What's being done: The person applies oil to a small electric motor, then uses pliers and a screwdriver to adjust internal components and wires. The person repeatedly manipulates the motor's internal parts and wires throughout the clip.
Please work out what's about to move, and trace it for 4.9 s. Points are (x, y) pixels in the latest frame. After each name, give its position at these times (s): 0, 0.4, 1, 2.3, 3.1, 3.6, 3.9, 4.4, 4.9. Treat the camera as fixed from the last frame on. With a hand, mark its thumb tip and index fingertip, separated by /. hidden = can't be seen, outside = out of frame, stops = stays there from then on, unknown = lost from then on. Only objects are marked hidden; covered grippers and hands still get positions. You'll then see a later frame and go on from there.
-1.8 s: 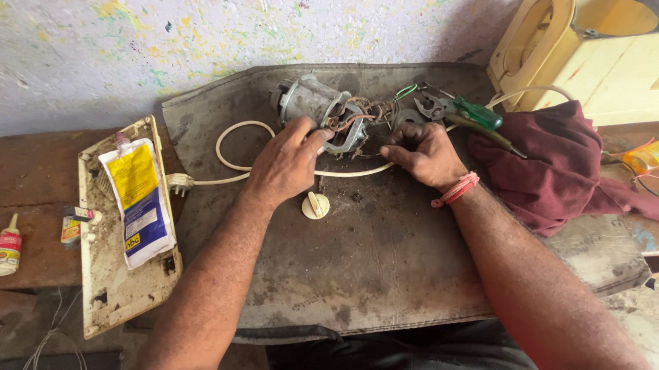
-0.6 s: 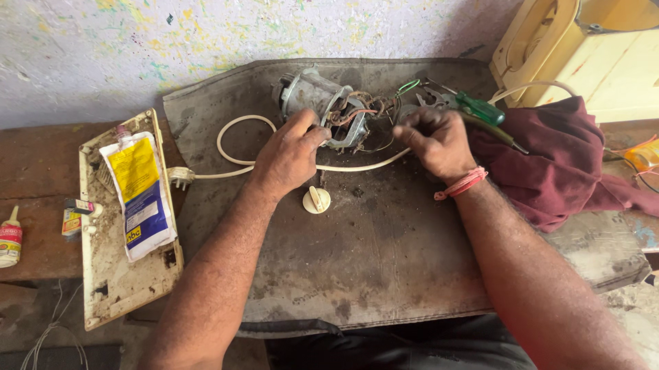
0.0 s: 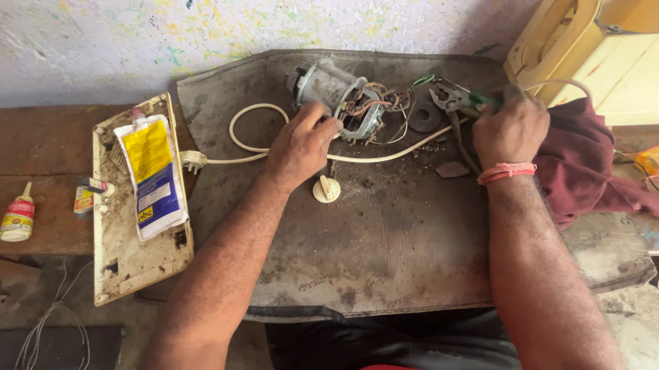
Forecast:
green-handled screwdriver: (474, 99) (525, 48) (395, 162) (388, 163) (389, 161) (389, 162) (391, 158) stops
left hand: (333, 133)/(337, 124) (333, 136)/(338, 122) (349, 142)/(325, 121) stops
right hand: (494, 105)/(499, 100) (514, 95)/(537, 73) (403, 176)/(403, 156) (407, 189)/(394, 171) (393, 170)/(405, 154) (385, 168)/(402, 151) (390, 157)/(403, 154) (385, 163)/(403, 163) (391, 157)/(404, 158)

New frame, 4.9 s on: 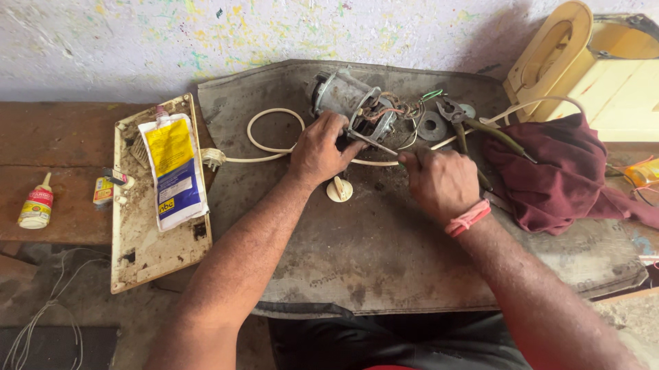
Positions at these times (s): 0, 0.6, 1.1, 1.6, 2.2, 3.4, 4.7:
left hand: (362, 145)/(344, 125) (362, 145)/(344, 124) (363, 145)/(345, 125) (363, 145)/(344, 125) (363, 146)/(344, 126) (362, 146)/(344, 127) (359, 117)/(328, 72)
right hand: (404, 159)/(416, 161) (397, 162)/(414, 157) (398, 160)/(414, 156) (399, 159)/(411, 155) (398, 162)/(415, 153) (397, 169)/(415, 155) (393, 166)/(404, 172)

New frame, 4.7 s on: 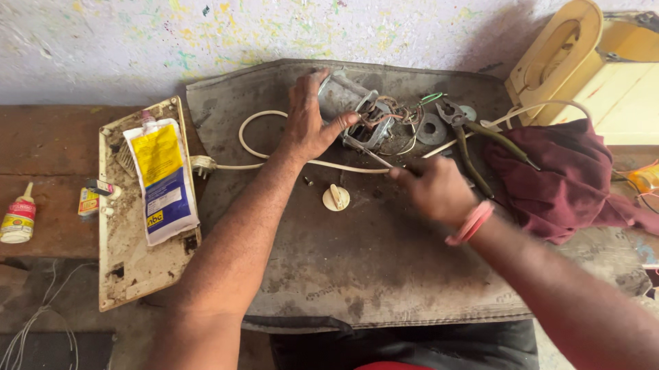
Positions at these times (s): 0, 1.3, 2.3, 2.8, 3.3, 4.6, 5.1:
green-handled screwdriver: (406, 174) (401, 166) (508, 81) (497, 87) (492, 89) hidden (484, 113)
left hand: (358, 119)/(326, 72) (358, 116)/(322, 71) (361, 114)/(353, 101) (433, 164)/(436, 155) (442, 161)/(438, 154) (427, 135)/(432, 123) (434, 134)/(434, 118)
right hand: (394, 172)/(406, 178) (392, 173)/(412, 167) (497, 91)/(505, 100) (482, 97)/(497, 103) (476, 100)/(492, 104) (468, 126)/(471, 124) (449, 156)/(446, 145)

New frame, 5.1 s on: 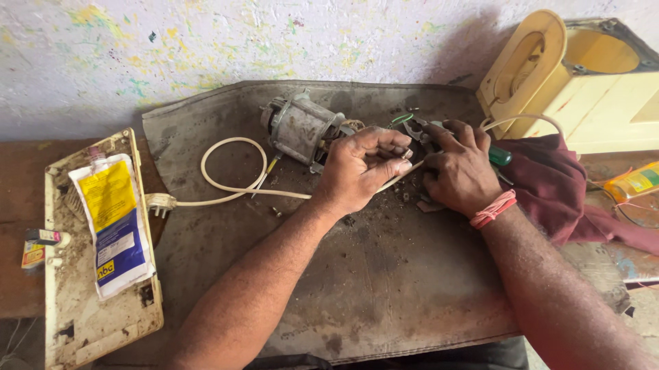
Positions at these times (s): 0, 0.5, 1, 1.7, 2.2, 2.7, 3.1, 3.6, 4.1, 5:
small grey electric motor with wires: (307, 131) (307, 131) (307, 131) (319, 136) stops
left hand: (405, 164)/(405, 147) (398, 157)/(396, 149) (289, 90)/(294, 77) (328, 109)/(329, 103) (326, 106)/(325, 99) (328, 111)/(328, 105) (330, 112)/(330, 106) (328, 111)/(328, 104) (328, 110)/(331, 100) (334, 132)/(329, 127)
right hand: (427, 179)/(424, 166) (438, 166)/(431, 160) (452, 141)/(466, 144) (366, 158)/(374, 102) (341, 181)/(342, 113) (353, 171)/(346, 140) (347, 176)/(345, 148) (342, 179)/(341, 133) (344, 172)/(341, 144) (359, 150)/(358, 122)

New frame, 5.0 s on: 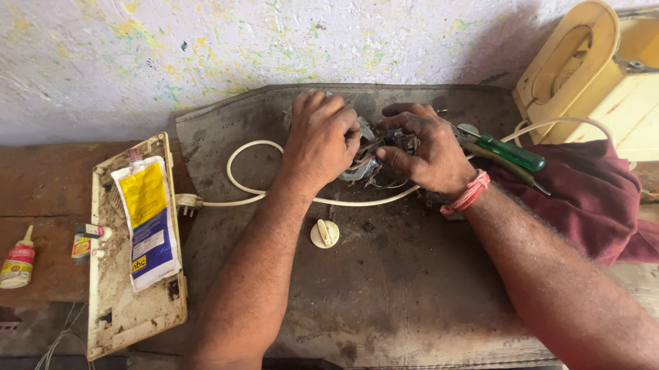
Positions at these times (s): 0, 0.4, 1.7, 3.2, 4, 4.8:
left hand: (358, 134)/(352, 129) (359, 134)/(355, 123) (356, 137)/(357, 123) (357, 134)/(359, 118) (352, 132)/(360, 121) (355, 133)/(359, 125)

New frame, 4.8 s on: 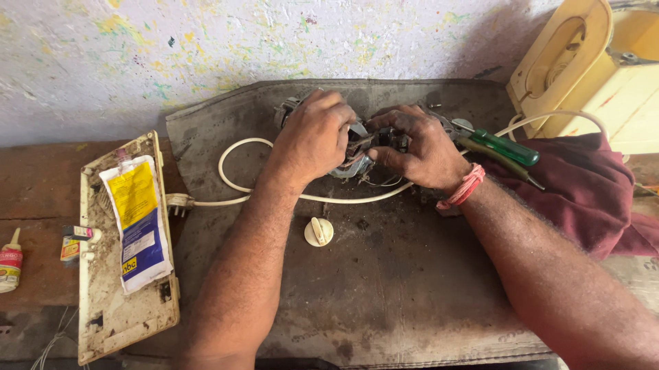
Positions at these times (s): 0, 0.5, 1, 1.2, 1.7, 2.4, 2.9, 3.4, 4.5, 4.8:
small grey electric motor with wires: (335, 135) (335, 135) (328, 134) (327, 134) (328, 131) (325, 135) stops
green-handled screwdriver: (484, 138) (484, 138) hidden hidden hidden (427, 121) (420, 130) (419, 141) (415, 137) (409, 152)
left hand: (345, 129)/(350, 120) (345, 128)/(353, 118) (343, 128)/(348, 118) (343, 128)/(341, 120) (344, 128)/(346, 116) (343, 127)/(345, 123) (364, 139)/(347, 95) (379, 141)/(346, 90) stops
right hand: (371, 156)/(371, 126) (372, 157)/(372, 127) (439, 130)/(452, 102) (485, 129)/(495, 119) (482, 135)/(493, 126) (438, 132)/(434, 113) (438, 146)/(426, 122) (439, 154)/(423, 126) (415, 151)/(436, 130) (402, 159)/(425, 151)

